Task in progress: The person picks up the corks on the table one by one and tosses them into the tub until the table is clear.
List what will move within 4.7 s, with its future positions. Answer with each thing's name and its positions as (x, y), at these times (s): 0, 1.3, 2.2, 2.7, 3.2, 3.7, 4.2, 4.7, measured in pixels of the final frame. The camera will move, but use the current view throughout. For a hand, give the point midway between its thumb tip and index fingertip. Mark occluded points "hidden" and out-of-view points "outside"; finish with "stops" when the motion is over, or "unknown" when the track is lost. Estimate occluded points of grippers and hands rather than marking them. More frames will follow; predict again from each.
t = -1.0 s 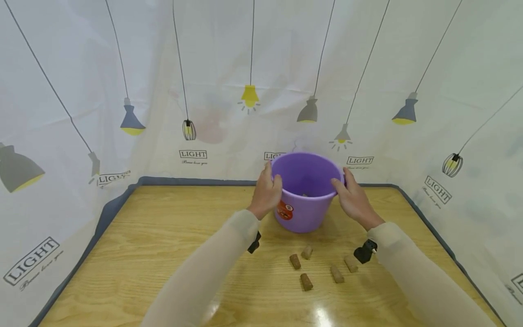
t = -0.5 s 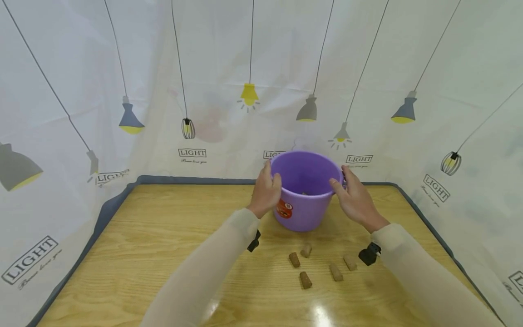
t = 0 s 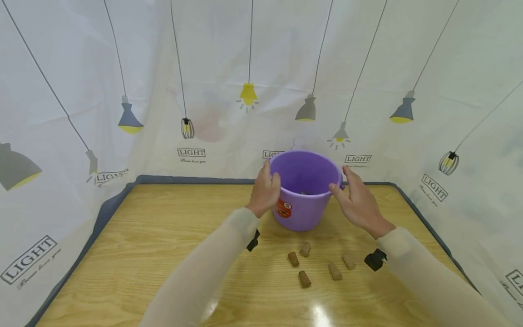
light tan cork: (348, 262) (348, 262) (348, 262) (348, 262) (347, 262) (345, 252) (341, 234) (340, 218)
right hand: (335, 172) (339, 212) (347, 250) (349, 254) (350, 254) (348, 249) (340, 233) (336, 216)

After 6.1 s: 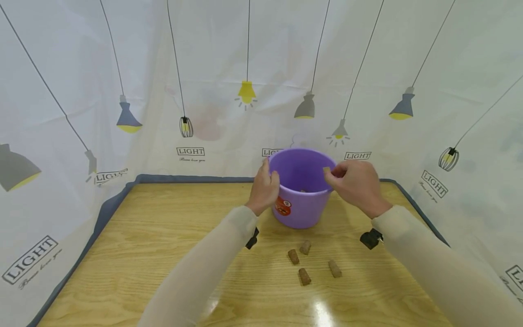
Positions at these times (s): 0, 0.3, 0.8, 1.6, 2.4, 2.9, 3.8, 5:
light tan cork: (327, 172) (319, 171) (308, 175) hidden hidden hidden hidden hidden
right hand: (325, 176) (318, 175) (308, 179) (306, 178) (309, 183) (311, 191) (311, 211) (307, 231)

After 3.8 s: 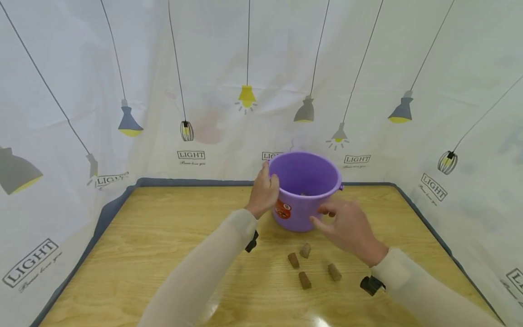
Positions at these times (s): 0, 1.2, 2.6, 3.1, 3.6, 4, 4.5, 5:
light tan cork: (306, 250) (306, 250) (306, 250) (308, 243) (308, 237) (307, 231) (309, 221) (311, 208)
right hand: (311, 214) (307, 234) (306, 248) (304, 243) (304, 239) (304, 231) (306, 222) (308, 210)

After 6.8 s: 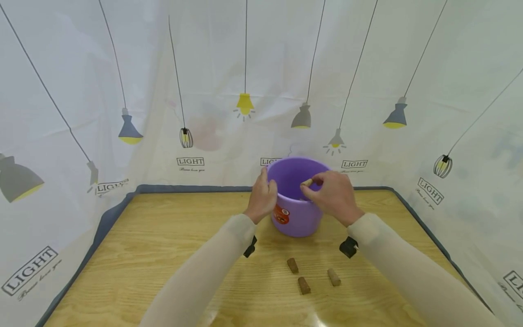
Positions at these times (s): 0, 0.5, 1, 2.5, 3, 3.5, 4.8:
right hand: (303, 186) (303, 185) (303, 183) (311, 194) (316, 204) (317, 213) (327, 262)

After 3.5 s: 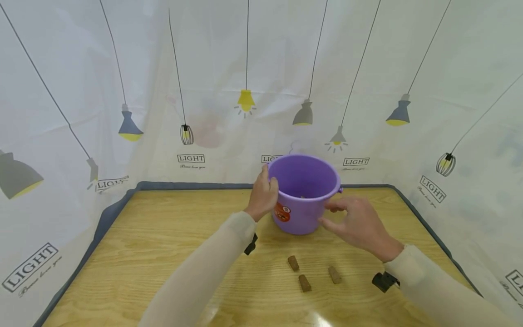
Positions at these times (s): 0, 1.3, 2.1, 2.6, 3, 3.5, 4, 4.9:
light tan cork: (334, 274) (334, 274) (334, 274) (333, 272) (329, 263) (326, 250) (322, 236) (322, 213)
right hand: (319, 211) (328, 260) (334, 270) (332, 270) (328, 262) (322, 248) (319, 236) (318, 213)

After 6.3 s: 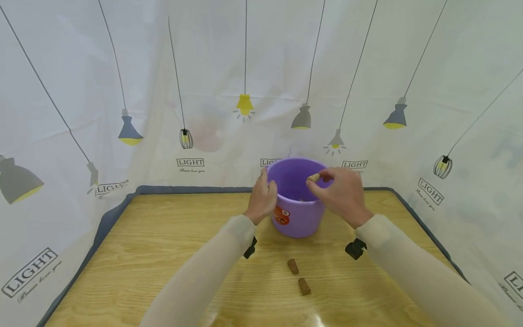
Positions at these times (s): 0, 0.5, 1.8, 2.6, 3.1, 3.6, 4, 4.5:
right hand: (311, 180) (306, 181) (307, 183) (307, 188) (307, 194) (305, 205) (301, 217) (297, 231)

